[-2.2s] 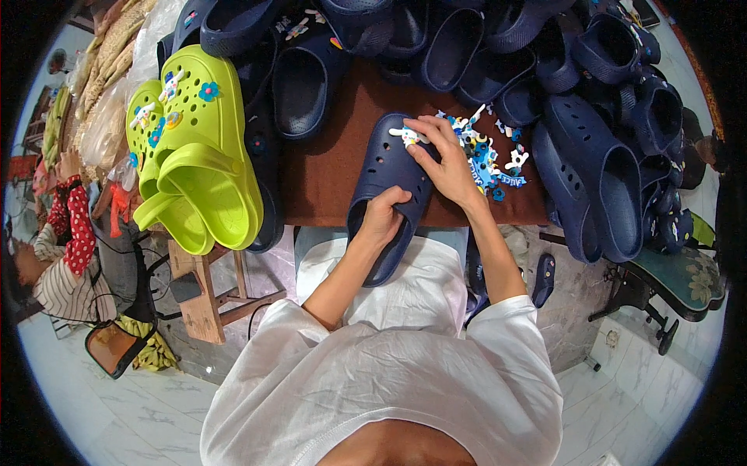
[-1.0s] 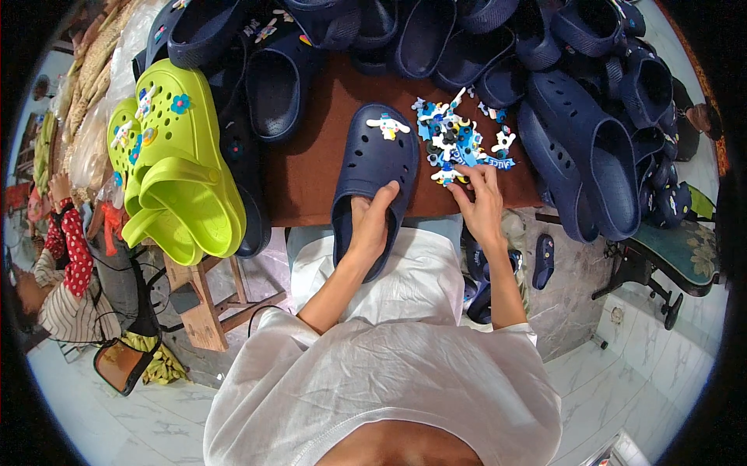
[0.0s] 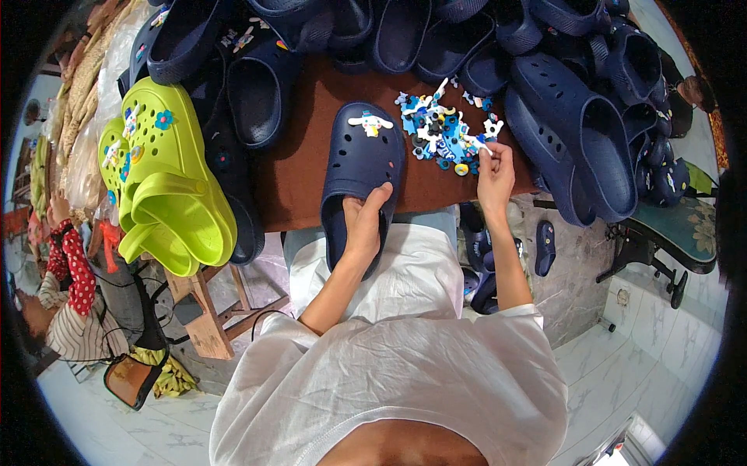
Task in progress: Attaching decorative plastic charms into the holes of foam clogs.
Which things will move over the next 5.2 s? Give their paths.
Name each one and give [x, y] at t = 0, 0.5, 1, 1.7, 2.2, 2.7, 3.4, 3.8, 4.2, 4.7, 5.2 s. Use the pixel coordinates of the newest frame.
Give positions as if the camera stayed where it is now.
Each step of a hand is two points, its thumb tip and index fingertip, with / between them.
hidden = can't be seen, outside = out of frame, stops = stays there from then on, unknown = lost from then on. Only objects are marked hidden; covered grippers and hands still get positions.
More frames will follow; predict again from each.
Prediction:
round yellow charm: [461, 169] [461, 169] [445, 178] [432, 166] stops
left hand: [387, 186]/[381, 170] [387, 185]/[381, 170] [376, 181]/[378, 174] [372, 181]/[372, 180] [376, 186]/[372, 174] [377, 184]/[375, 179] [376, 184]/[372, 173] [378, 185]/[375, 174] [381, 186]/[381, 172] [381, 183]/[387, 183] [380, 185]/[386, 194]
right hand: [483, 150]/[487, 149] [458, 173]/[469, 165] [446, 184]/[453, 176] [461, 125]/[471, 107] [455, 95]/[456, 88] [469, 108]/[475, 98] [479, 109]/[478, 99] [465, 124]/[467, 111] [404, 171]/[402, 151] [409, 166]/[402, 153] [399, 166]/[395, 152]

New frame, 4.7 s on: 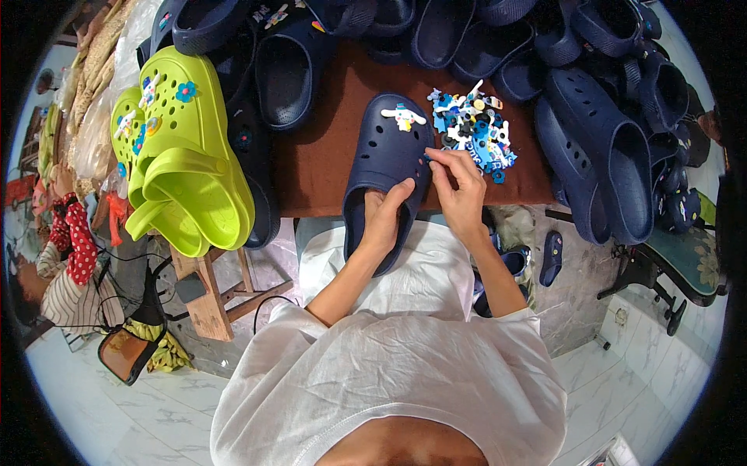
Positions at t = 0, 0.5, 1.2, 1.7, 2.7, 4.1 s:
round yellow charm: [459, 167] [459, 167] [459, 167] [459, 167] [457, 166] [426, 172]
left hand: [407, 179]/[412, 180] [406, 181]/[410, 191] [408, 187]/[407, 169] [405, 178]/[408, 171] [399, 185]/[397, 193] [396, 186]/[403, 188]
right hand: [437, 165]/[431, 151] [426, 163]/[423, 149] [416, 167]/[420, 158] [429, 186]/[425, 166] [452, 174]/[465, 166] [430, 181]/[425, 169]

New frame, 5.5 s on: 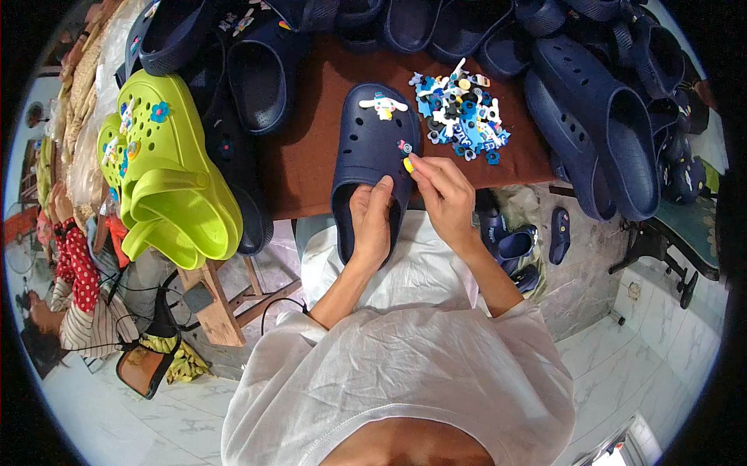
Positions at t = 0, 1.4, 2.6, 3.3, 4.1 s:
round yellow charm: [409, 165] [408, 175] [406, 177] [404, 179] [401, 181]
left hand: [386, 176]/[378, 200] [380, 177]/[384, 195] [386, 183]/[391, 209] [382, 184]/[389, 213] [382, 181]/[388, 201]
right hand: [414, 175]/[413, 156] [405, 187]/[411, 170] [410, 185]/[408, 167] [407, 187]/[408, 173] [400, 191]/[406, 177]

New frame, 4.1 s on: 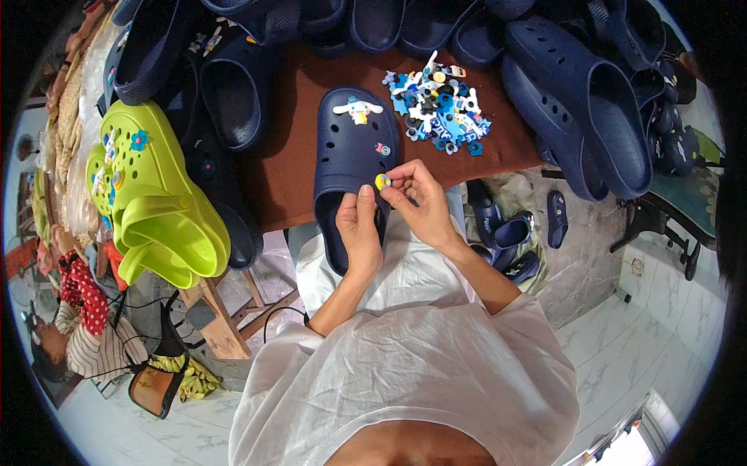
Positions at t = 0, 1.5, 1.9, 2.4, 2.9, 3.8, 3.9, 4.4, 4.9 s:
pale blue heart charm: hidden [426, 164] [390, 164] [386, 166] stops
pink and teal candy charm: hidden hidden hidden hidden hidden hidden hidden [436, 143] [397, 130]
left hand: [362, 184]/[370, 204] [383, 183]/[376, 170] [383, 184]/[378, 170] [383, 184]/[380, 170] [382, 184]/[382, 174] [379, 188]/[378, 177] [376, 187]/[375, 173] [339, 177]/[350, 165] [357, 162]/[363, 150]
right hand: [382, 193]/[387, 177] [429, 166]/[430, 160] [395, 162]/[392, 160] [389, 163]/[393, 160] [396, 175]/[390, 162] [388, 177]/[386, 164] [403, 171]/[399, 159] [437, 151]/[445, 141] [403, 126]/[395, 118]

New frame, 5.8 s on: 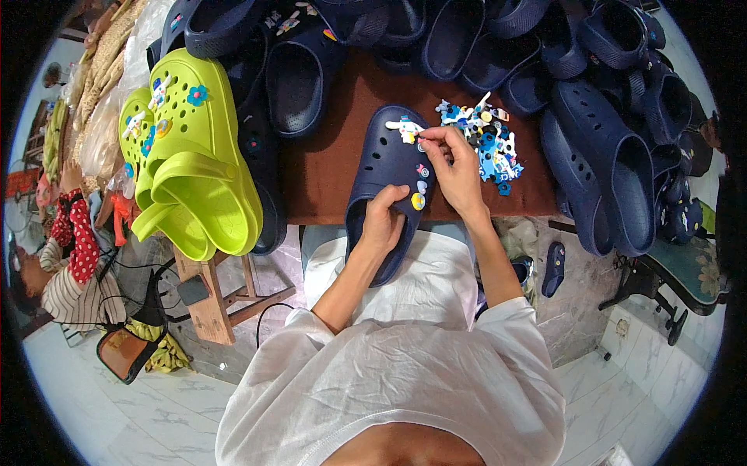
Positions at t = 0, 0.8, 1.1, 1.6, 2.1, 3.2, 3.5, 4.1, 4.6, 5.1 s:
white cartoon puppy charm: [406, 129] [409, 129] [407, 129] [407, 130] [405, 130] [405, 130] [404, 130] [417, 131] [425, 133] [425, 135]
round yellow charm: [418, 202] [418, 202] [417, 202] [419, 202] [418, 202] [419, 201] [419, 201] [429, 211] [433, 217] [433, 217]
pale blue heart charm: [421, 186] [422, 187] [421, 187] [422, 187] [421, 187] [422, 186] [422, 187] [428, 194] [433, 201] [433, 202]
pale blue heart charm: hidden hidden hidden hidden hidden hidden [480, 127] [405, 153] stops
left hand: [404, 186]/[411, 176] [404, 188]/[411, 178] [403, 188]/[411, 180] [404, 191]/[411, 186] [403, 193]/[408, 188] [356, 179]/[384, 160] [355, 173]/[382, 155] [378, 181]/[400, 163] [392, 191]/[406, 172] [401, 194]/[414, 177]
right hand: [424, 143]/[425, 138] [423, 149]/[428, 148] [421, 146]/[427, 147] [419, 145]/[430, 146] [420, 146]/[429, 138] [473, 134]/[480, 126] [480, 134]/[483, 128] [410, 157]/[411, 150] [414, 158]/[413, 148] [419, 153]/[418, 145]

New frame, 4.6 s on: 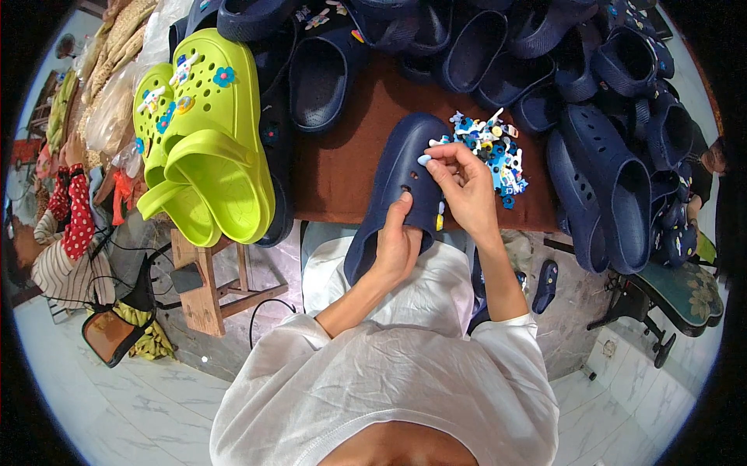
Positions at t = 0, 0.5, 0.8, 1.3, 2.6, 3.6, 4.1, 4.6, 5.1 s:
navy foam clog: [399, 191] [398, 193] [394, 196] [392, 194] [395, 213] [403, 208] [402, 207] [408, 198] [408, 199]
white cartoon puppy charm: [440, 141] [440, 144] hidden hidden hidden [445, 178] [445, 173] [438, 159] [441, 159]
pink and teal candy charm: hidden hidden [443, 197] [440, 194] [441, 214] [441, 213] [441, 212] [436, 202] [438, 202]
round yellow charm: [440, 223] [440, 223] [436, 226] [430, 223] [423, 236] [423, 237] [422, 234] stops
pale blue heart charm: [441, 207] [442, 208] [439, 211] [434, 209] [432, 227] [432, 226] [432, 225] [430, 216] [431, 216]
left hand: [404, 194]/[417, 177] [412, 198]/[425, 183] [412, 196]/[426, 186] [402, 186]/[420, 174] [403, 185]/[421, 179] [400, 187]/[414, 181] [398, 187]/[411, 181] [388, 190]/[400, 180] [388, 187]/[402, 177]
right hand: [428, 164]/[427, 154] [433, 160]/[433, 152] [432, 162]/[434, 156] [420, 158]/[424, 151] [431, 174]/[431, 165] [440, 162]/[445, 154] [424, 172]/[426, 163] [508, 154]/[505, 148] [510, 145]/[511, 136]

